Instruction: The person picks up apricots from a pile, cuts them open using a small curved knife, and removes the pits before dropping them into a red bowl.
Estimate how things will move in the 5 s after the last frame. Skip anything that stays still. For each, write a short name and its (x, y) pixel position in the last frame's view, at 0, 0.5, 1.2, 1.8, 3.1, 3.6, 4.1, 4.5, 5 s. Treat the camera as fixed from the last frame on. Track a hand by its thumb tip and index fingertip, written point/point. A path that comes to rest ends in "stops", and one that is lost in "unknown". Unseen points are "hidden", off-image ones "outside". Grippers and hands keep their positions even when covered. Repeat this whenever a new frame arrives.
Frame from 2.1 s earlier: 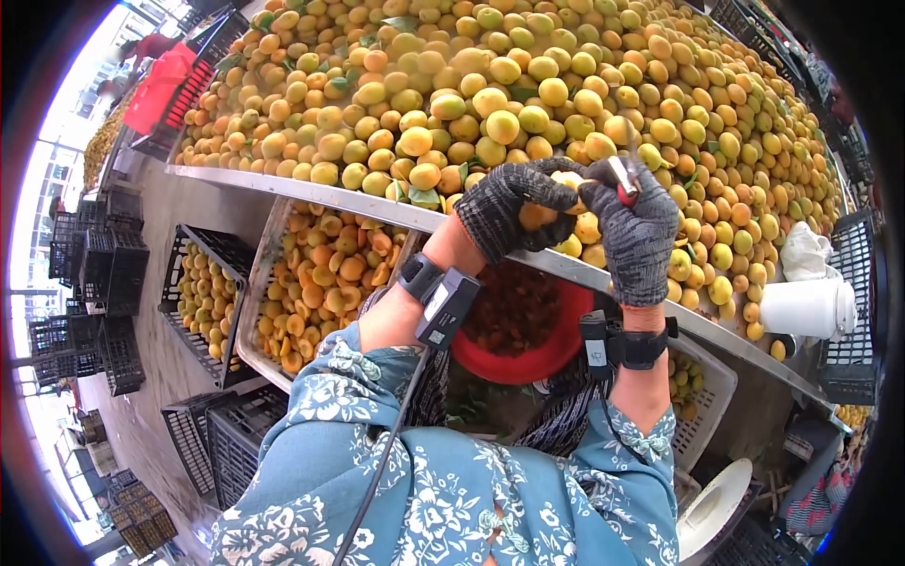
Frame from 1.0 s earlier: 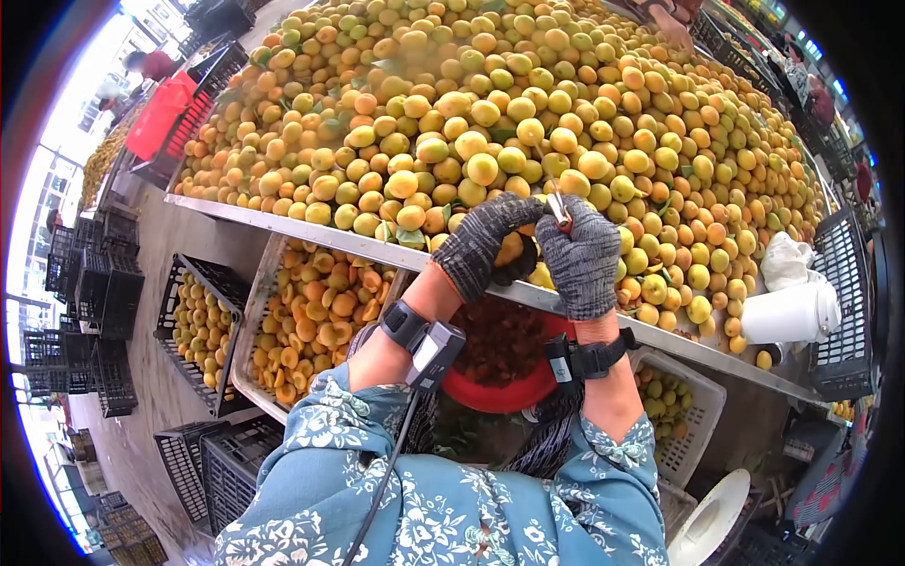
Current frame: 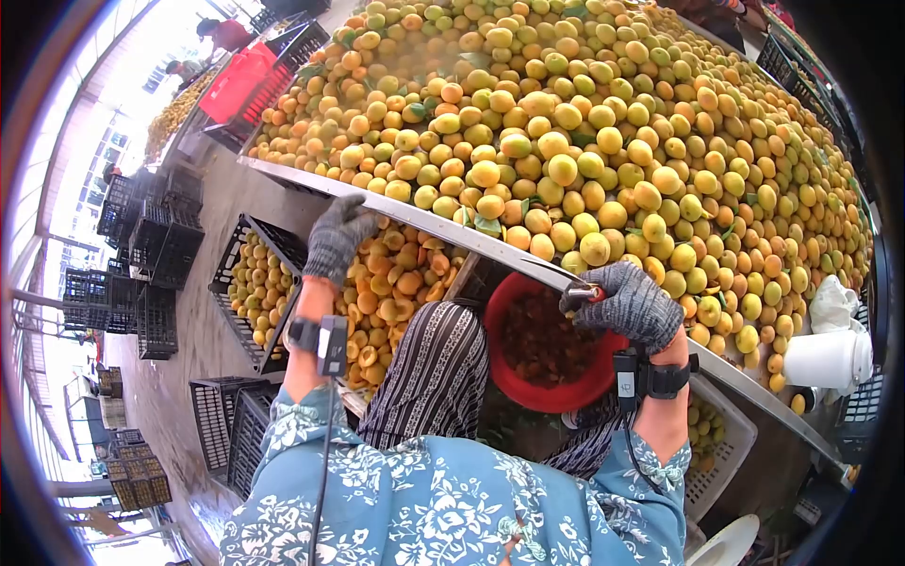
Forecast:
curved knife with red handle: (580, 290) (698, 227) (644, 215) (615, 214) (604, 212) (599, 208) (589, 198) (604, 206) (615, 192)
yellow-green apricot: (561, 168) (565, 166) (570, 165) (562, 158) (580, 187) (585, 187) (574, 188) (589, 193) (606, 184)
left hand: (376, 216)/(369, 203) (574, 186)/(558, 151) (590, 197)/(581, 146) (556, 166)/(568, 139) (568, 171)/(585, 176) (589, 195)/(594, 174) (561, 157)/(578, 154) (589, 181)/(598, 170) (582, 159)/(613, 183)
right hand: (581, 311)/(575, 301) (666, 229)/(657, 234) (637, 217)/(627, 222) (617, 215)/(603, 221) (602, 227)/(602, 222) (590, 224)/(591, 206) (579, 219)/(590, 196) (590, 223)/(591, 209) (595, 217)/(594, 206)

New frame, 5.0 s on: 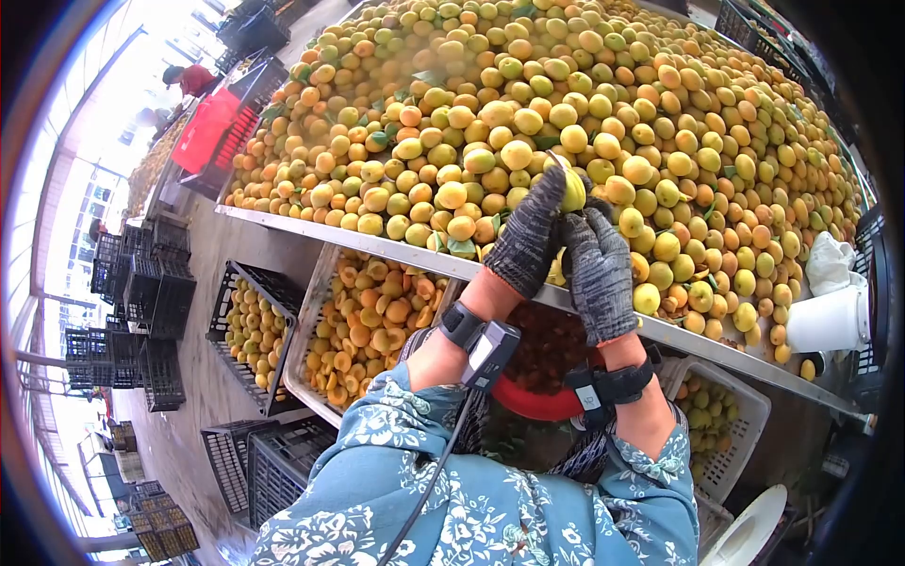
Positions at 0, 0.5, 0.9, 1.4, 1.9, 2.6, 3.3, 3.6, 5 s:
curved knife with red handle: (581, 195) (571, 215) (586, 205) (580, 212) (579, 210) (579, 204) (582, 209) (592, 208) (637, 216)
yellow-green apricot: (570, 190) (547, 178) (569, 183) (560, 181) (561, 186) (570, 194) (571, 194) (572, 193) (545, 184)
left hand: (541, 167)/(579, 186) (538, 161)/(567, 173) (552, 177)/(563, 168) (536, 158)/(557, 164) (570, 190)/(570, 173) (558, 181)/(570, 182) (554, 175)/(569, 172) (573, 210)/(578, 185) (538, 163)/(556, 173)
right hand: (564, 225)/(562, 213) (559, 233)/(564, 223) (574, 236)/(572, 217) (567, 226)/(569, 215) (570, 235)/(567, 222) (569, 224)/(573, 217) (569, 231)/(577, 218) (578, 230)/(571, 217) (611, 227)/(612, 224)

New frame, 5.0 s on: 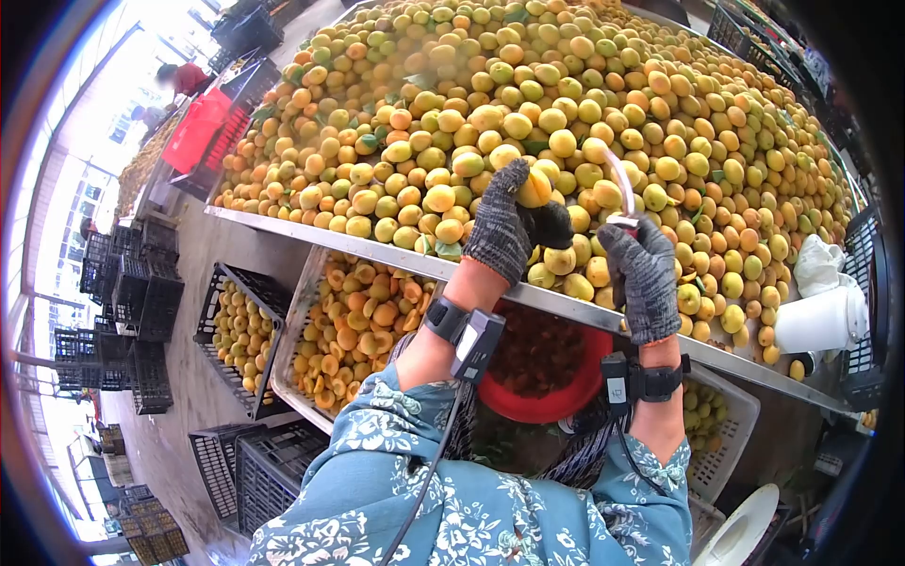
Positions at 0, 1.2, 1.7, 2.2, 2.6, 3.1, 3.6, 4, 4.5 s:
curved knife with red handle: (625, 219) (654, 206) (616, 218) (694, 200) (720, 204) (731, 206) (723, 206) (690, 207) (707, 205)
yellow-green apricot: (533, 187) (572, 226) (560, 205) (573, 224) (595, 242) (607, 259) (609, 264) (602, 272) (602, 272)
left hand: (527, 166)/(545, 176) (570, 195)/(597, 218) (560, 202)/(555, 180) (549, 188)/(586, 209) (580, 199)/(614, 224) (600, 212)/(620, 246) (645, 266)/(632, 242) (613, 238)/(623, 245) (607, 230)/(622, 245)
right hand: (599, 230)/(600, 226) (607, 228)/(610, 208) (587, 242)/(592, 198) (667, 195)/(653, 186) (712, 192)/(692, 190) (709, 188)/(696, 181) (663, 194)/(669, 187) (635, 201)/(648, 185) (673, 191)/(664, 179)

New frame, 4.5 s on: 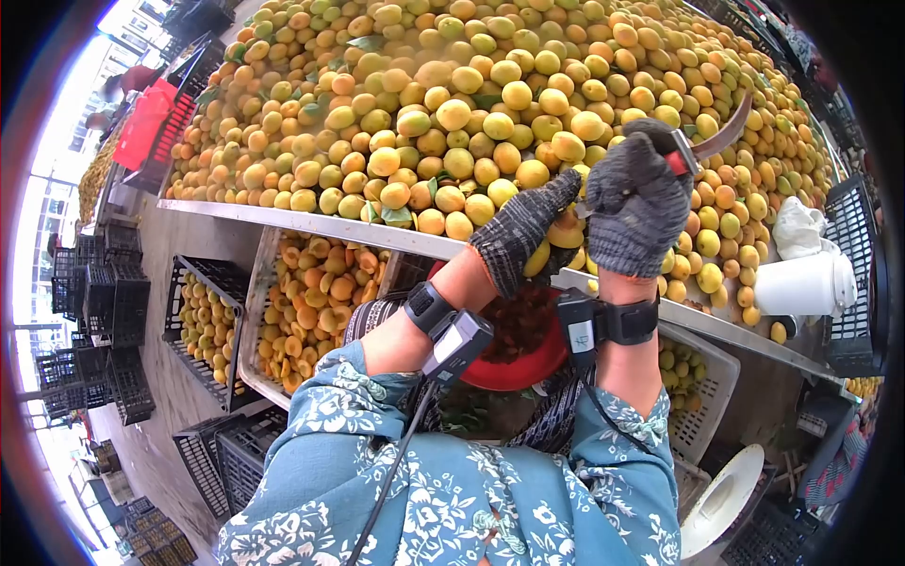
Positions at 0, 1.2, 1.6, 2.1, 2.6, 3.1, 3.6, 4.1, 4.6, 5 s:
curved knife with red handle: (683, 156) (677, 158) (628, 145) (529, 179) (630, 153) (580, 174) (512, 234) (542, 198) (554, 163) (524, 178)
yellow-green apricot: (563, 231) (556, 232) (538, 200) (515, 215) (503, 184) (264, 275) hidden hidden hidden hidden
yellow apricot: (383, 161) (383, 161) (383, 161) (383, 161) (383, 161) (383, 161) (383, 161) (390, 149) (465, 126) (471, 127)
left hand: (567, 185)/(584, 200) (562, 181)/(575, 207) (528, 150)/(549, 166) (508, 144)/(534, 156) (486, 126)/(536, 169) (253, 242)/(265, 256) (267, 205)/(265, 203) (411, 167)/(391, 134) (462, 131)/(481, 109) (453, 128)/(479, 105)
right hand: (642, 138)/(631, 125) (667, 141)/(657, 156) (583, 153)/(585, 140) (531, 188)/(529, 159) (594, 154)/(596, 149) (547, 199)/(551, 182) (502, 278)/(498, 263) (528, 234)/(522, 214) (530, 166)/(526, 164) (515, 184)/(510, 187)

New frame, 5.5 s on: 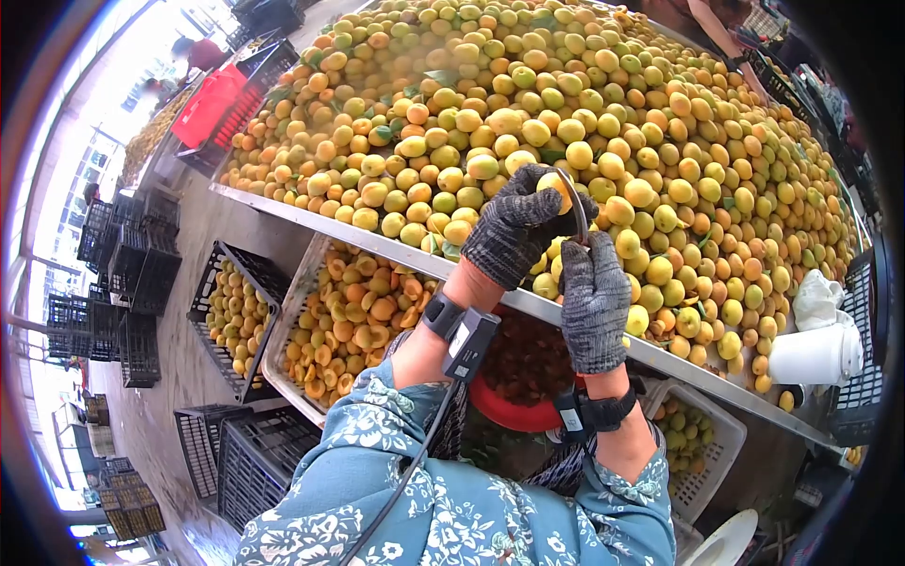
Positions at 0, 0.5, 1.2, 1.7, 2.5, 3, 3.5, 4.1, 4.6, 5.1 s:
curved knife with red handle: (584, 238) (595, 212) (579, 218) (591, 209) (593, 219) (591, 234) (598, 215) (596, 228) (604, 225) (594, 230)
yellow apricot: (554, 192) (580, 202) (558, 189) (580, 204) (583, 212) (576, 212) (594, 215) (584, 217) (593, 218) (578, 211)
left hand: (551, 197)/(566, 172) (579, 208)/(589, 194) (570, 181)/(568, 179) (586, 204)/(593, 200) (585, 204)/(592, 202) (568, 190)/(572, 194) (585, 209)/(591, 203) (572, 210)/(584, 198) (583, 228)/(593, 209) (568, 193)/(578, 186)
right hand: (568, 251)/(572, 243) (581, 236)/(586, 220) (570, 240)/(571, 231) (576, 238)/(581, 220) (575, 262)/(571, 238) (577, 260)/(577, 242) (584, 246)/(583, 233) (579, 251)/(585, 231) (587, 250)/(587, 236) (579, 249)/(587, 231)

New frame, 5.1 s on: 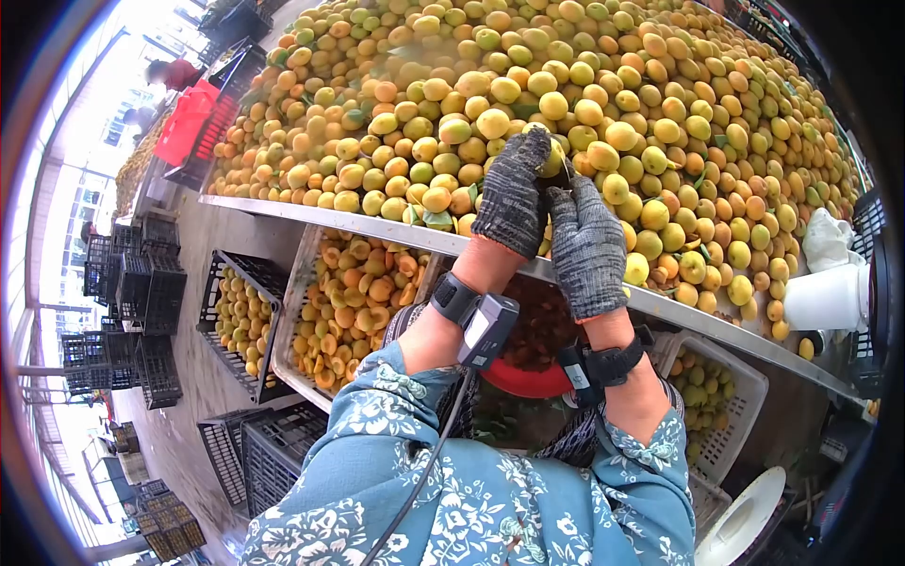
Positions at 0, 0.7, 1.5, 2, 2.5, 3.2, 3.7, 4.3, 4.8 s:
curved knife with red handle: (570, 174) (562, 169) (570, 167) (582, 170) (567, 163) (554, 156) (572, 156) (565, 158) (545, 167)
left hand: (535, 139)/(546, 132) (537, 142)/(560, 146) (542, 147)/(555, 138) (551, 153)/(562, 154) (539, 145)/(558, 144) (534, 141)/(554, 146) (550, 137)/(570, 137) (544, 125)/(568, 141) (533, 141)/(541, 127)
right hand: (556, 196)/(564, 177) (554, 195)/(565, 195) (561, 204)/(550, 183) (566, 200)/(560, 185) (558, 188)/(574, 172) (545, 207)/(543, 183) (568, 182)/(575, 171) (561, 184)/(568, 170) (541, 196)/(553, 188)

